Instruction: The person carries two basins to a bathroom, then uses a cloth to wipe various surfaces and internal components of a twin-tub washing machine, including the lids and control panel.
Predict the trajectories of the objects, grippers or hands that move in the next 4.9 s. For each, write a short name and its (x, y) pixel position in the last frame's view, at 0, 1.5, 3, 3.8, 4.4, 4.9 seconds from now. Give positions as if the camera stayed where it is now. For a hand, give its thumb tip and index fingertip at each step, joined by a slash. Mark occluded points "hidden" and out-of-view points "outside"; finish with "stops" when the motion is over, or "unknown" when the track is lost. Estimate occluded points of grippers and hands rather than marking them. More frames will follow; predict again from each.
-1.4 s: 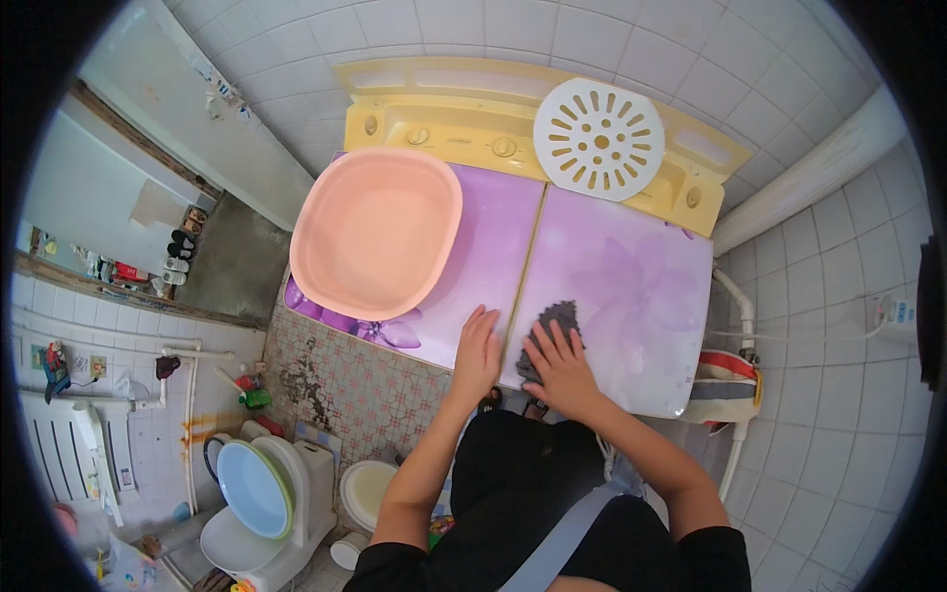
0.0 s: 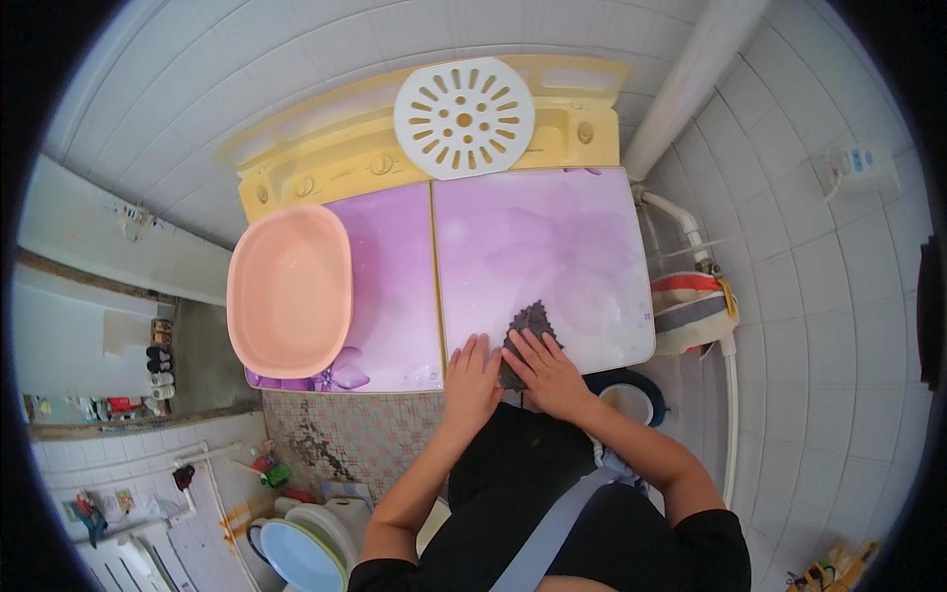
dark gray cloth: (527, 340) (593, 317) (556, 264) (502, 284) (471, 259) (464, 252)
left hand: (498, 387)/(498, 350) (594, 353)/(613, 322) (550, 308)/(558, 263) (503, 316)/(502, 282) (476, 301)/(461, 267) (470, 295)/(453, 262)
right hand: (533, 383)/(511, 350) (604, 338)/(631, 303) (558, 297)/(561, 254) (512, 320)/(507, 278) (482, 299)/(470, 264) (474, 291)/(461, 258)

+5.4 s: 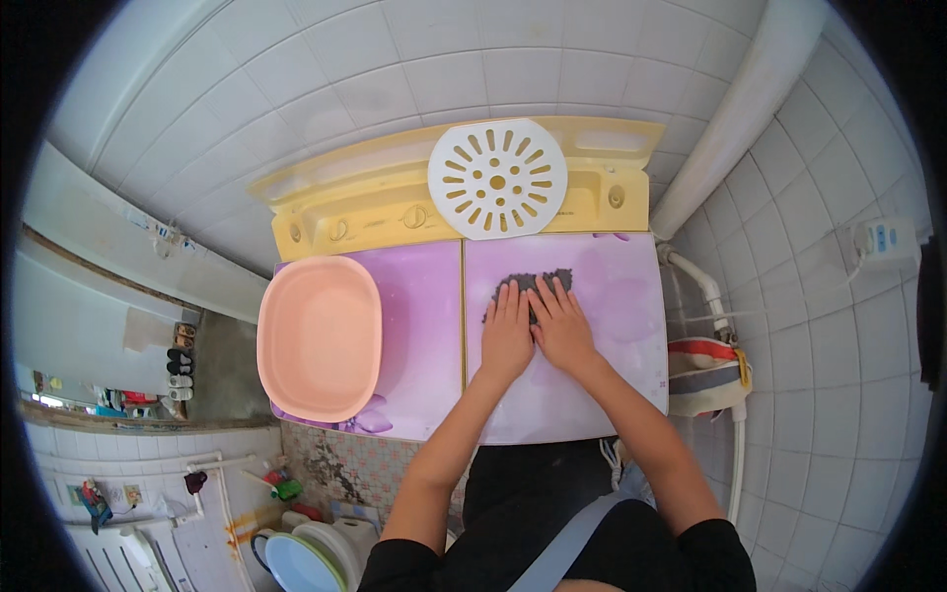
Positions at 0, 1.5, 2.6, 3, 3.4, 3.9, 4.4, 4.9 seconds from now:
dark gray cloth: (530, 295) (510, 294) (488, 355) (487, 315) (488, 307) (485, 267) (536, 250) (483, 247)
white perforated spin cover: (497, 181) (487, 197) (538, 288) (574, 358) (564, 368) stops
left hand: (527, 331)/(523, 295) (512, 337)/(519, 301) (492, 378)/(489, 345) (474, 344)/(472, 307) (486, 331)/(488, 296) (493, 294)/(490, 262) (547, 275)/(543, 240) (490, 269)/(481, 239)
right hand: (533, 331)/(531, 295) (544, 203)/(554, 191) (604, 290)/(595, 283) (630, 340)/(627, 328) (530, 330)/(521, 295) (506, 302)/(500, 270) (555, 277)/(555, 247) (496, 269)/(491, 240)

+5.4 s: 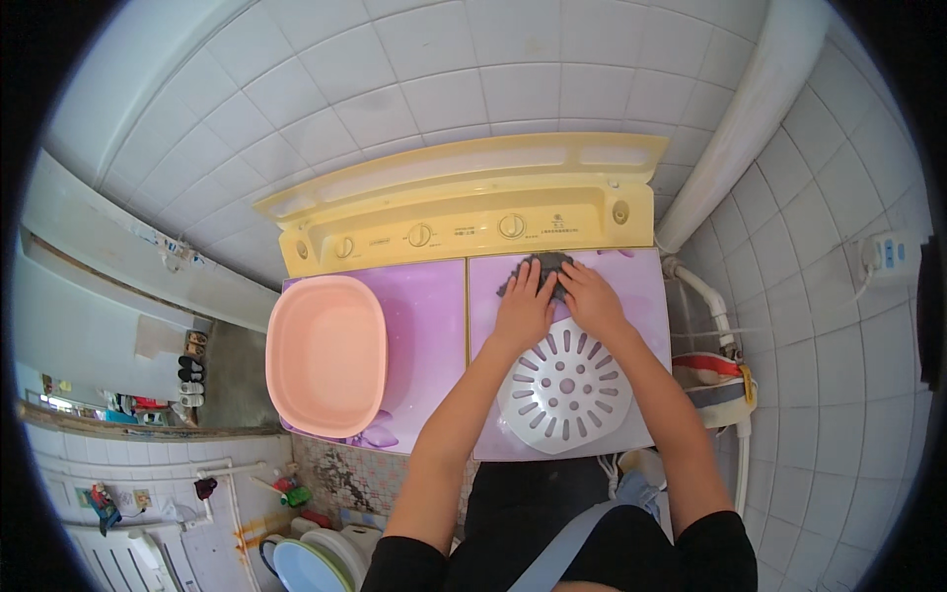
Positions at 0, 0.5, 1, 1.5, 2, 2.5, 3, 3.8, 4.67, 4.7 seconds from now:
dark gray cloth: (545, 272) (557, 266) (594, 272) (619, 283) (628, 283) (608, 258) (511, 268) (597, 260) (623, 198) (619, 198)
right hand: (565, 298)/(560, 276) (579, 290)/(574, 268) (609, 298)/(606, 277) (633, 300)/(632, 281) (638, 307)/(642, 284) (616, 281)/(620, 256) (515, 280)/(512, 257) (607, 267)/(602, 250) (611, 216)/(607, 194) (605, 218)/(599, 196)

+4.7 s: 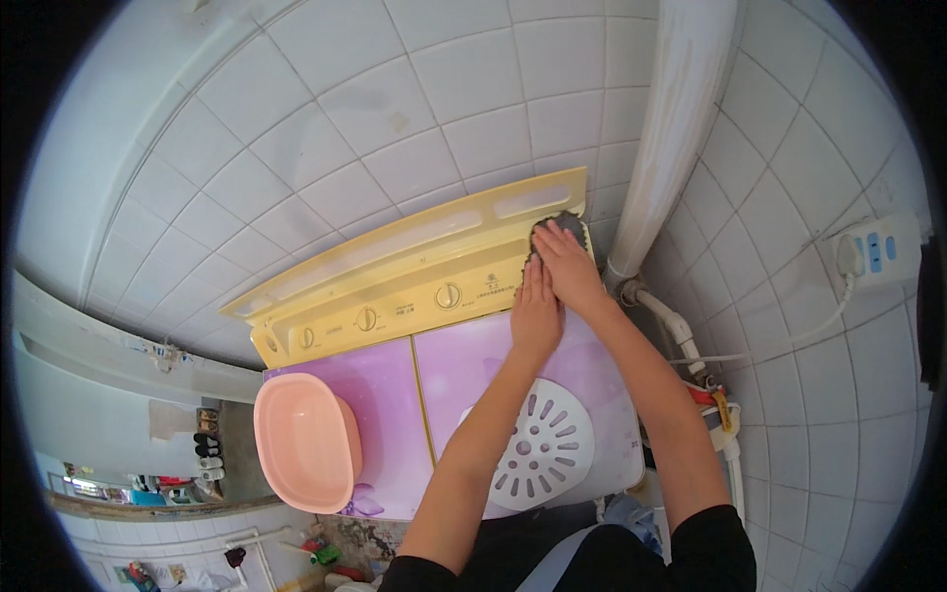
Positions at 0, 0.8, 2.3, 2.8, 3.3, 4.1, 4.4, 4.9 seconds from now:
dark gray cloth: (558, 237) (550, 286) (518, 301) (577, 250) (551, 237) (486, 282) (516, 298) (498, 297)
left hand: (559, 300)/(547, 264) (549, 347)/(542, 318) (513, 345)/(509, 307) (560, 347)/(554, 312) (562, 348)/(555, 312) (506, 359)/(478, 326) stops
right hand: (546, 262)/(537, 240) (543, 318)/(537, 295) (530, 313)/(526, 301) (580, 261)/(577, 237) (546, 254)/(538, 234) (496, 298)/(488, 287) (519, 315)/(513, 306) (507, 316)/(499, 305)

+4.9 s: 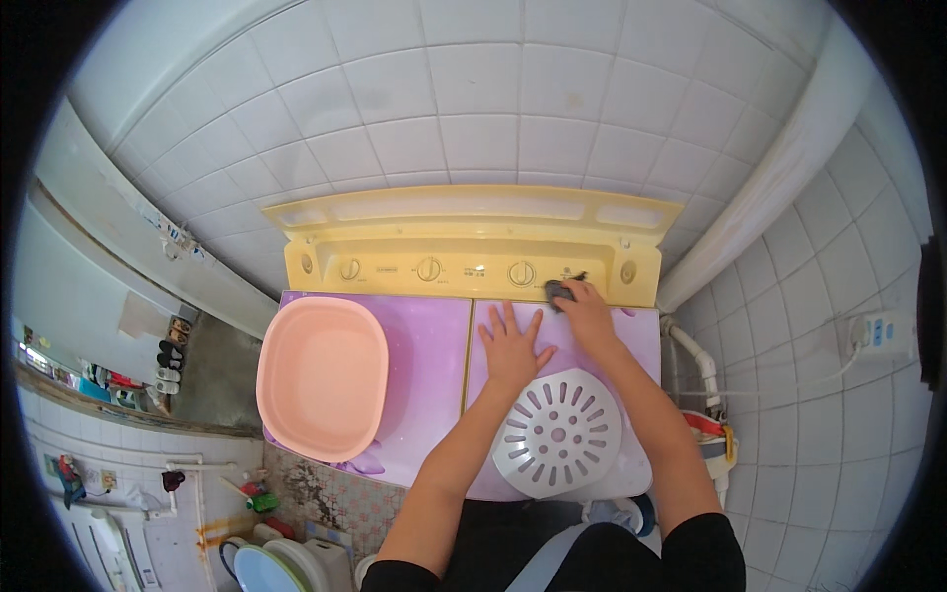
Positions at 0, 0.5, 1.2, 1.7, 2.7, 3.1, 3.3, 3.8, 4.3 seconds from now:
dark gray cloth: (561, 292) (546, 286) (522, 255) (469, 271) (545, 266) (536, 267) (515, 275) (488, 268) (613, 246)
left hand: (553, 349)/(537, 311) (549, 348)/(524, 309) (553, 348)/(526, 309) (548, 346)/(529, 316) (531, 344)/(527, 322) stops
right hand: (565, 311)/(558, 299) (559, 297)/(554, 283) (533, 269)/(526, 259) (490, 282)/(469, 273) (557, 282)/(549, 267) (546, 282)/(540, 274) (524, 285)/(516, 278) (501, 281)/(490, 270) (616, 261)/(609, 247)

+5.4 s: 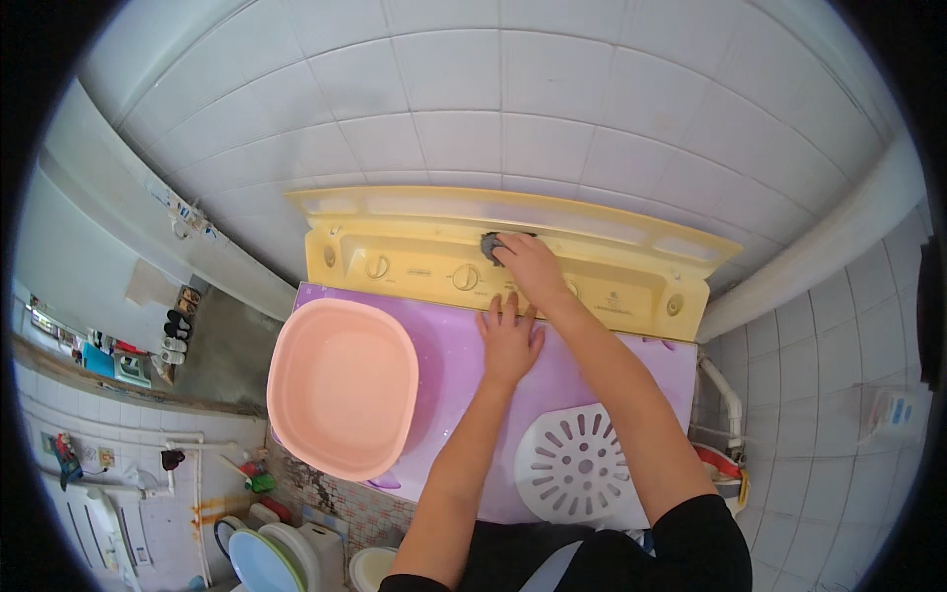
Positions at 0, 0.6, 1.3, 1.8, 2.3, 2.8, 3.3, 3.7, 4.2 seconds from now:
dark gray cloth: (499, 247) (644, 273) (553, 312) (576, 348) (444, 406) (470, 391) (655, 395) (720, 397) (731, 388)
peach plastic basin: (342, 389) (342, 389) (342, 389) (342, 389) (341, 388) (369, 373) (562, 363) (642, 382) (646, 387)
left hand: (539, 333)/(532, 307) (537, 329)/(530, 302) (525, 340)/(522, 315) (478, 434)/(470, 403) (343, 442)/(298, 439) (345, 441)/(310, 428) (493, 441)/(460, 396) (584, 467)/(574, 423) (593, 474)/(583, 429)
right hand: (508, 263)/(499, 251) (648, 286)/(645, 273) (563, 332)/(554, 325) (589, 354)/(579, 337) (418, 385)/(433, 374) (444, 381)/(456, 361) (644, 376)/(651, 355) (704, 393)/(708, 380) (716, 387)/(730, 379)

